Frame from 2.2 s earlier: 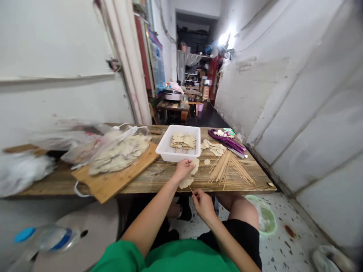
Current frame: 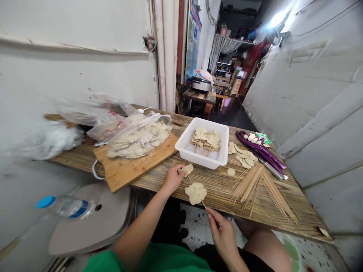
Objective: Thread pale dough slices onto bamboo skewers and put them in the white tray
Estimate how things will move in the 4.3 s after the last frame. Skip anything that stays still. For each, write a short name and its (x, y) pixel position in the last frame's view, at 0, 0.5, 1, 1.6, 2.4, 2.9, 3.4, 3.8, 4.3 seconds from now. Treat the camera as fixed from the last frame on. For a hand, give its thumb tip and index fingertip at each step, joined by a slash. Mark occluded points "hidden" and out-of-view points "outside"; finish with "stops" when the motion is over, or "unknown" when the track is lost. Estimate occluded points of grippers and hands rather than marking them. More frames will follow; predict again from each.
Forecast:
bamboo skewer with dough slices: (197, 194) (197, 194) (198, 194) (199, 192) (200, 189) stops
oval pale dough slice: (188, 169) (187, 168) (188, 167) (189, 164) (193, 163) (194, 163) stops
left hand: (186, 172)/(187, 168) (187, 169)/(186, 167) (188, 168)/(187, 165) (189, 165)/(188, 164) (193, 164)/(192, 164) (196, 166)/(195, 165) (196, 166)/(195, 166) (199, 168)/(199, 169) (193, 164)/(191, 163)
right hand: (210, 215)/(205, 208) (210, 217)/(204, 209) (211, 218)/(206, 209) (211, 214)/(207, 206) (212, 211)/(208, 204) (214, 211)/(210, 203) stops

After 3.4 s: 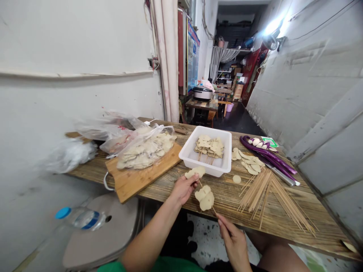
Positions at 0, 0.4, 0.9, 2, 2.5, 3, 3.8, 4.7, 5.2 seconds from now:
bamboo skewer with dough slices: (206, 199) (208, 198) (207, 199) (207, 199) (208, 197) (207, 201) (207, 199) (205, 190) (207, 193)
oval pale dough slice: (196, 172) (198, 173) (198, 175) (200, 174) (203, 179) (205, 184) (205, 184) (201, 186) hidden
left hand: (199, 174)/(198, 174) (202, 176)/(202, 177) (196, 172)/(194, 172) (199, 174)/(196, 175) (199, 175)/(198, 176) (204, 192)/(210, 184) (202, 199)/(208, 186) (222, 195)/(233, 190) (259, 176)/(254, 172)

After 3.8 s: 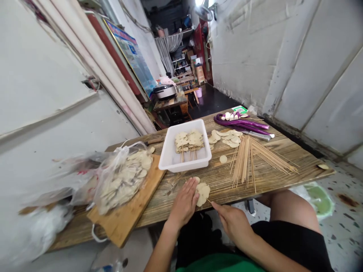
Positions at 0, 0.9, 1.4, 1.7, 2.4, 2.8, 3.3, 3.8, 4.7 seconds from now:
bamboo skewer with dough slices: (202, 193) (196, 187) (200, 189) (203, 190) (208, 194) (212, 188) (212, 189) (221, 185) (228, 184)
oval pale dough slice: (195, 181) (191, 185) hidden hidden hidden (202, 177) (201, 178) (209, 174) (216, 170)
small pale dough slice: hidden hidden hidden hidden (227, 159) (185, 194) (179, 190) (181, 186) hidden
left hand: (198, 196)/(199, 181) (211, 184)/(219, 174) (240, 147)/(235, 145) (241, 143)/(240, 147) (223, 158)/(222, 158) (182, 204)/(187, 199) (174, 192)/(178, 188) (179, 187)/(183, 189) (196, 182)/(198, 182)

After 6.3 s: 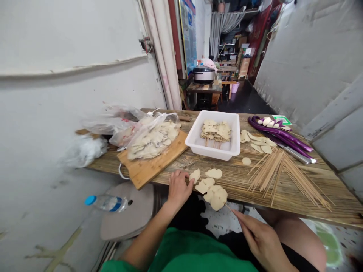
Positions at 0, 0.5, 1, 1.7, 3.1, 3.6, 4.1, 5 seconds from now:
bamboo skewer with dough slices: (217, 197) (217, 198) (219, 198) (220, 197) (217, 195) (214, 194) stops
left hand: (192, 179)/(189, 178) (192, 175)/(191, 174) (190, 176)/(191, 175) (190, 178)/(191, 178) (195, 177)/(196, 167) (195, 176)/(195, 165) (196, 174)/(193, 165) (197, 169)/(195, 165)
right hand: (243, 223)/(230, 210) (245, 222)/(231, 211) (247, 220)/(232, 209) (249, 221)/(234, 210) (244, 216)/(230, 206) (238, 216)/(225, 206) (231, 212)/(222, 205) (234, 218)/(227, 208)

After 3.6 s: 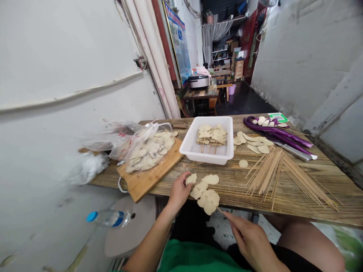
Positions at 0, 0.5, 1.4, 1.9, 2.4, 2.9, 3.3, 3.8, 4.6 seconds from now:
bamboo skewer with dough slices: (209, 201) (207, 198) (209, 200) (209, 195) (211, 192) (213, 192) (214, 192) (214, 192) (207, 189)
oval pale dough slice: (199, 190) (198, 187) (197, 187) (199, 182) (200, 180) (202, 179) (202, 179) (202, 179) (198, 176)
small pale dough slice: (191, 179) (191, 179) (191, 177) (194, 173) (197, 170) (196, 170) (197, 169) (198, 170) (195, 166)
left hand: (190, 184)/(191, 172) (191, 182)/(189, 172) (191, 176)/(190, 173) (193, 170)/(192, 170) (196, 170)/(195, 170) (196, 170)/(197, 168) (197, 170)/(196, 170) (199, 171)/(198, 170) (195, 167)/(196, 166)
right hand: (234, 224)/(221, 213) (228, 219)/(219, 213) (231, 226)/(224, 216) (229, 221)/(224, 212) (231, 221)/(227, 211) (236, 218)/(231, 207) (238, 218)/(231, 207) (238, 220)/(232, 208) (222, 217)/(217, 208)

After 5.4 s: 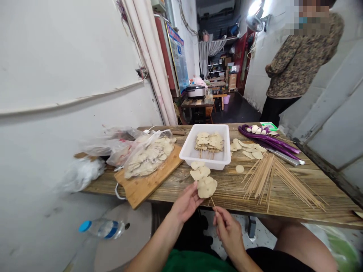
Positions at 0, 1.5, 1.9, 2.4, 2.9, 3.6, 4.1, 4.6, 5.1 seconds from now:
bamboo skewer with dough slices: (207, 187) (204, 191) (203, 193) (202, 194) (203, 194) (203, 195) (202, 194) stops
oval pale dough slice: (200, 173) (195, 178) (197, 180) (197, 182) (196, 184) (196, 184) (195, 184) (193, 181) (195, 179)
small pale dough slice: (197, 165) (193, 170) (195, 172) (195, 176) (193, 177) (192, 177) (192, 177) stops
left hand: (197, 183)/(200, 182) (202, 188)/(203, 188) (197, 192)/(196, 189) (196, 187)/(196, 175) (187, 177)/(189, 175) (188, 176)/(190, 174) (188, 177)/(190, 172) (184, 173)/(188, 168) (200, 204)/(206, 187)
right hand: (217, 213)/(212, 209) (210, 216)/(207, 216) (211, 215)/(208, 215) (210, 212)/(208, 217) (213, 214)/(209, 213) (216, 214)/(211, 212) (216, 212)/(211, 211) (211, 208)/(208, 215) (213, 209)/(209, 213)

